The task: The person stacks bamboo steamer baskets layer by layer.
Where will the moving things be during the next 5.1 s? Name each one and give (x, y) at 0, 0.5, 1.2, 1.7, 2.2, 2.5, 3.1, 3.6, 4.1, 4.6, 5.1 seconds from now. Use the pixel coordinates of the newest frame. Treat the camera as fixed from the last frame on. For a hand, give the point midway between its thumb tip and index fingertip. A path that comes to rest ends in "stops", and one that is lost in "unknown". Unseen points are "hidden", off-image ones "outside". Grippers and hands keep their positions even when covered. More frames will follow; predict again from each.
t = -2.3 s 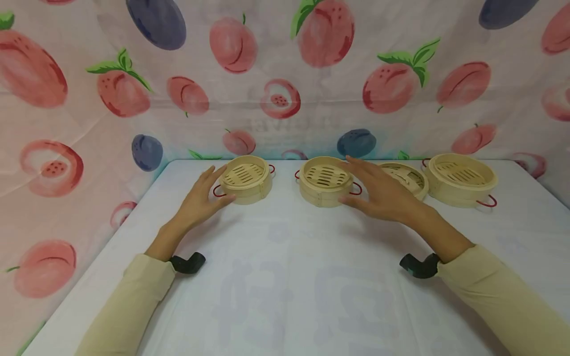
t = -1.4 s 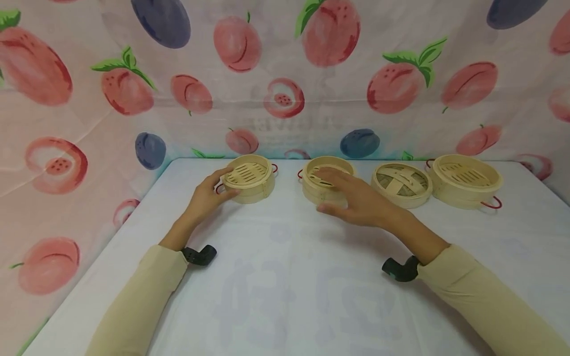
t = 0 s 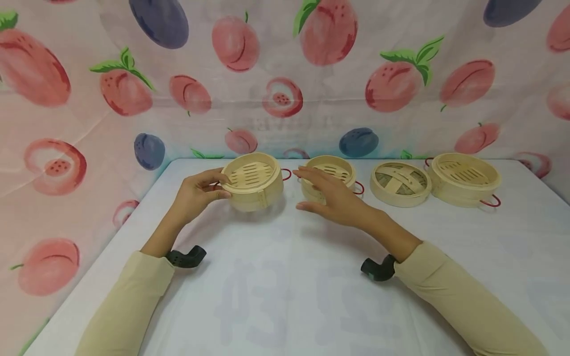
bamboo steamer basket with red handles: (253, 182) (268, 190) (291, 200) (309, 209) (323, 218) (327, 223) (331, 230) stops
left hand: (232, 188) (243, 195) (267, 205) (283, 207) (296, 215) (301, 218) (306, 228) (307, 229) (308, 229) (308, 229) (303, 216)
right hand: (297, 189) (298, 187) (320, 193) (338, 202) (351, 209) (355, 213) (362, 224) stops

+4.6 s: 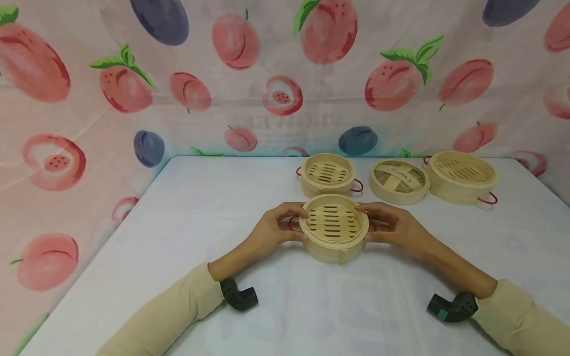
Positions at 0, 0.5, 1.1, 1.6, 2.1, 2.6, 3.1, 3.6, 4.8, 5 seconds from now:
left hand: (308, 227) (303, 214) (304, 182) (318, 187) (317, 188) (308, 184) (305, 181) (311, 183) (310, 175) (312, 179)

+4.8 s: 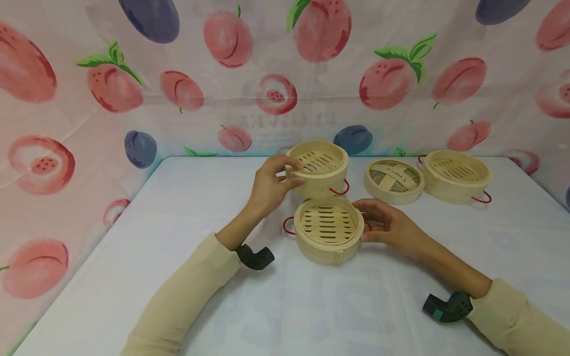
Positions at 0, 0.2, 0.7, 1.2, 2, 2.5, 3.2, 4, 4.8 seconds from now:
bamboo steamer basket with red handles: (329, 230) (329, 231) (329, 232) (329, 236) (329, 245) (329, 249) stops
bamboo steamer basket with red handles: (318, 169) (320, 175) (323, 186) (326, 197) (330, 204) (332, 207) stops
left hand: (304, 175) (306, 180) (306, 193) (310, 202) (313, 212) (314, 215) (315, 220) (314, 224) (316, 220)
right hand: (358, 221) (358, 221) (364, 209) (363, 210) (363, 211) (363, 210) (363, 211) stops

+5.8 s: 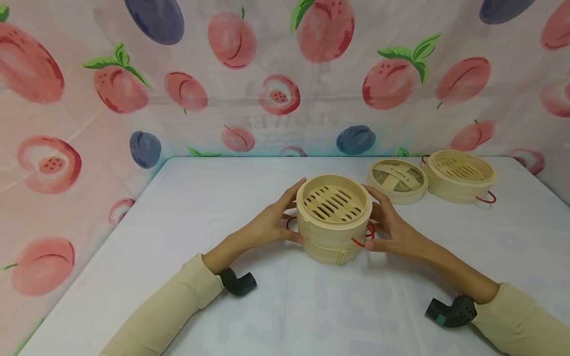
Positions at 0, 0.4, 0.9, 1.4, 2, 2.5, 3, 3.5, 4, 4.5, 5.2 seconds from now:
right hand: (364, 213) (364, 212) (364, 211) (366, 209) (368, 206) (369, 204) (367, 207) (368, 204) stops

